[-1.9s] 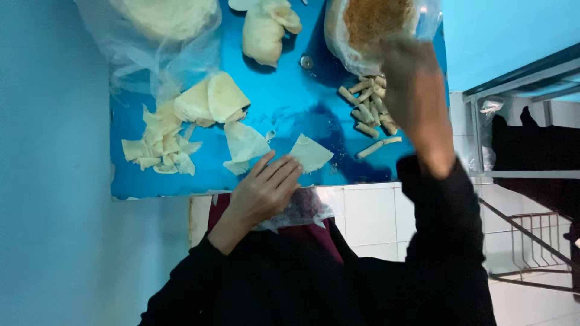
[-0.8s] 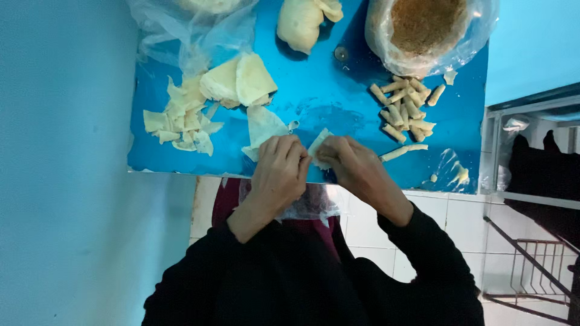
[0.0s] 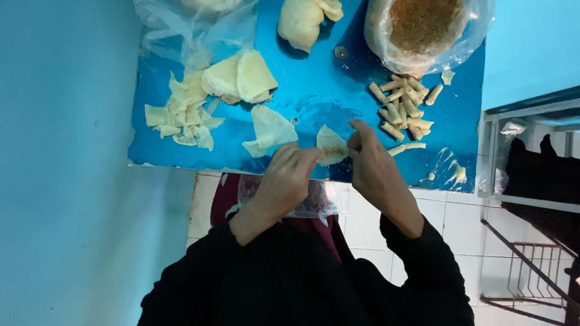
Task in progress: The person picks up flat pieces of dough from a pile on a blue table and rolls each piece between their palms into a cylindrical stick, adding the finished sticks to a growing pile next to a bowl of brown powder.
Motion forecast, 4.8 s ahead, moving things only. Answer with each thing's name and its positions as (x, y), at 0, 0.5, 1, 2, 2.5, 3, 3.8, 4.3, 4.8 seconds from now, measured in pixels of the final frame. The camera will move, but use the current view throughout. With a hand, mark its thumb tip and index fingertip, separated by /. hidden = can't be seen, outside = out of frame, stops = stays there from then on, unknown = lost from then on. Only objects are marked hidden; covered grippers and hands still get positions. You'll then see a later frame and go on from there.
thin triangular dough wrapper: (332, 146) (328, 139) (325, 138) (326, 133) (366, 112) (398, 101) stops
thin triangular dough wrapper: (272, 126) (272, 126) (272, 126) (272, 126) (279, 129) (329, 142) (330, 133) (330, 150) (333, 144)
left hand: (310, 167)/(318, 154) (316, 156)/(323, 148) (318, 158)/(320, 151) (322, 161)/(319, 135) (275, 119)/(269, 113) (323, 143)/(328, 130) (306, 170)/(322, 147) (316, 161)/(322, 149) (318, 143)/(327, 145)
right hand: (355, 155)/(353, 125) (339, 164)/(334, 131) (335, 154)/(334, 129) (345, 154)/(335, 129) (369, 113)/(375, 87) (341, 138)/(363, 89) (365, 144)/(368, 112) (355, 150)/(352, 127) (340, 150)/(362, 110)

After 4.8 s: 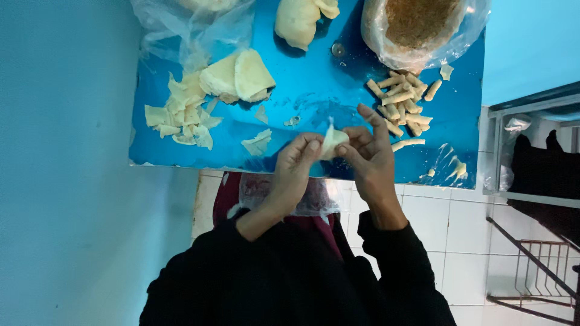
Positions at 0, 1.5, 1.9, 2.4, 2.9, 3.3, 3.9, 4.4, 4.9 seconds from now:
thin triangular dough wrapper: (333, 142) (322, 145) (323, 144) (323, 144) (322, 146) (317, 143) (324, 145) (323, 142) (323, 134)
left hand: (318, 141)/(326, 143) (310, 182)/(313, 157) (312, 182)/(315, 157) (309, 180)/(312, 157) (300, 157)/(291, 144) (301, 153)/(294, 149) (310, 155)/(305, 152) (308, 165)/(317, 154) (313, 152)/(317, 141)
right hand: (340, 148)/(361, 108) (355, 147)/(328, 133) (348, 155)/(324, 140) (411, 29)/(407, 9) (422, 32)/(448, 8) (326, 153)/(322, 135) (346, 152)/(349, 119) (340, 162)/(340, 127) (329, 145)/(336, 102)

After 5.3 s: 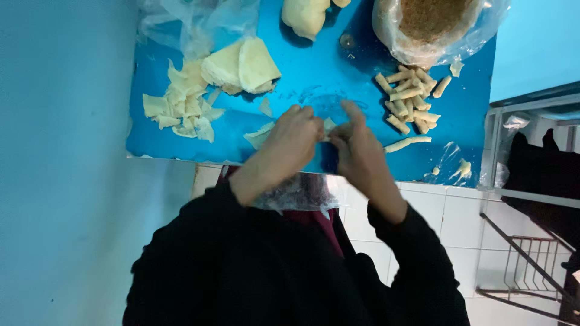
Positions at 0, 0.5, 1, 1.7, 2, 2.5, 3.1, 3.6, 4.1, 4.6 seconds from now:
thin triangular dough wrapper: (328, 129) (328, 126) (328, 125) (413, 101) stops
small stack of dough wrappers: (257, 64) (257, 64) (257, 64) (255, 63) (281, 62) (319, 123) (312, 130) (312, 131) (271, 119) (225, 102)
left hand: (316, 134)/(319, 132) (310, 143)/(315, 133) (330, 146)/(325, 102) (244, 100)/(239, 69) (236, 102)/(241, 77) (311, 142)/(311, 120) (305, 137)/(307, 135) (307, 136)/(310, 136) (256, 116)/(257, 109) (307, 155)/(319, 138)
right hand: (335, 138)/(346, 101) (337, 140)/(341, 111) (344, 151)/(340, 115) (262, 108)/(270, 58) (299, 62)/(317, 35) (328, 132)/(351, 109) (325, 142)/(343, 123) (325, 145)/(344, 125) (357, 138)/(370, 120) (347, 153)/(341, 136)

